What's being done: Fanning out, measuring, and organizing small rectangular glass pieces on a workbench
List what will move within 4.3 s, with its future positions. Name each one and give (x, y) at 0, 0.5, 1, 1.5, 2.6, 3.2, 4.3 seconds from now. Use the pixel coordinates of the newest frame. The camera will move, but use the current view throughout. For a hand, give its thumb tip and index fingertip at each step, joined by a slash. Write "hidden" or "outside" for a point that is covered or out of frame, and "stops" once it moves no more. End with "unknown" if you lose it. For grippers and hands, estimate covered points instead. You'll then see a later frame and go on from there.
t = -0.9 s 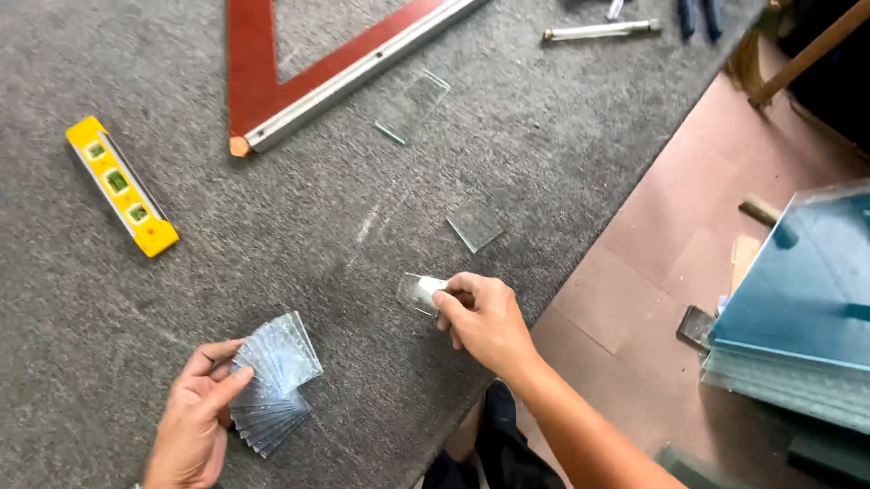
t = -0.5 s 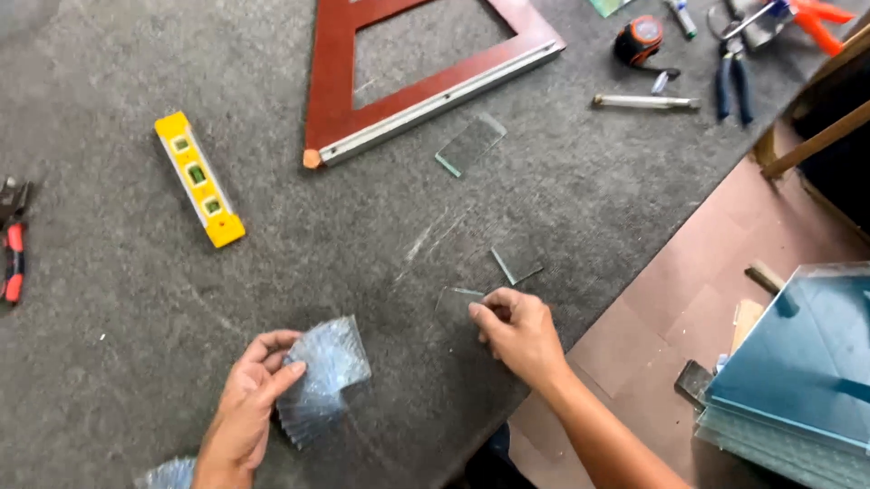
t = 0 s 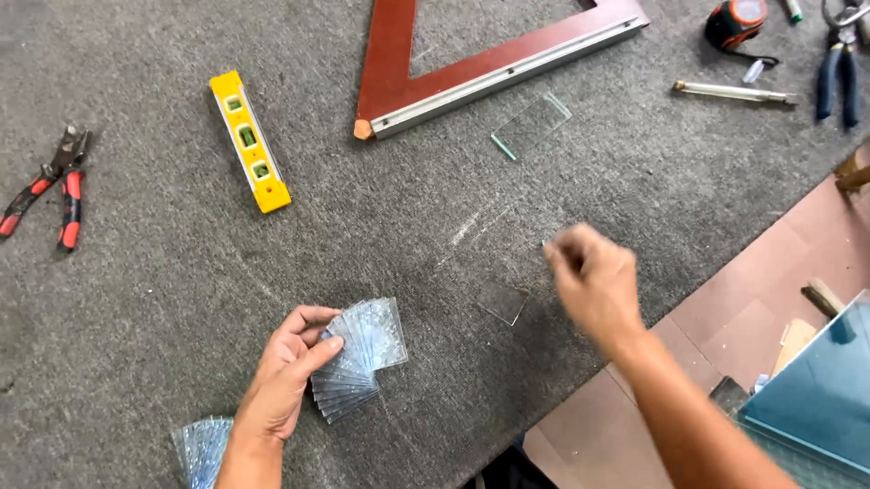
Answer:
fanned stack of textured blue glass pieces: (357, 356) (359, 354) (355, 349) (354, 347) (349, 346) (348, 347) (364, 339)
left hand: (339, 342)/(334, 318) (340, 342)/(336, 315) (337, 343)/(337, 321) (330, 346)/(332, 323) (325, 346)/(330, 324) (321, 346)/(330, 322) (354, 346)/(331, 330)
right hand: (550, 249)/(551, 259) (547, 151)/(526, 104) (379, 349)/(380, 341) (382, 353)/(380, 335) (373, 349)/(371, 331) (374, 350)/(372, 336) (383, 352)/(385, 344)

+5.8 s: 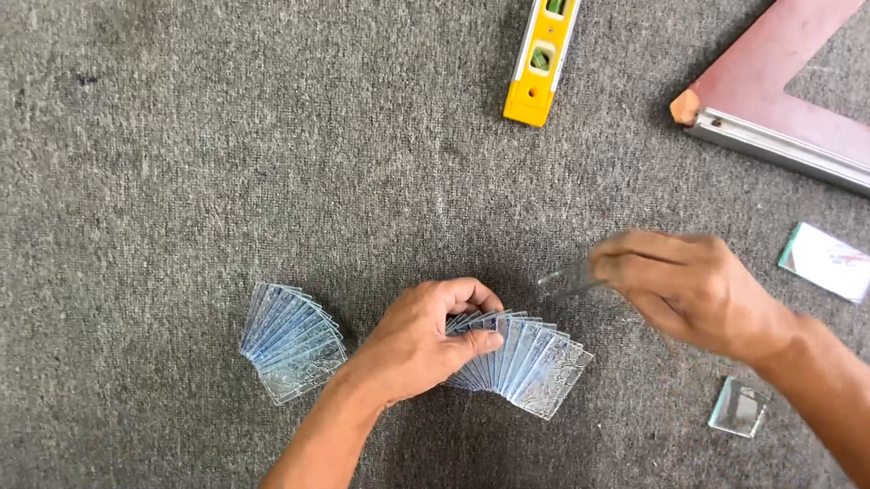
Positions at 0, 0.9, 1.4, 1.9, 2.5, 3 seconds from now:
small square clear glass piece: (568, 281) (522, 298) (529, 292) (516, 296) stops
left hand: (498, 343)/(499, 319) (502, 343)/(485, 297) (499, 344)/(483, 300) (502, 346)/(487, 299) (502, 343)/(488, 294) (436, 320)/(422, 295)
right hand: (608, 282)/(595, 280) (526, 289)/(516, 307) (538, 286)/(521, 291) (517, 290)/(507, 298) (585, 283)/(565, 262) (603, 381)/(606, 355)

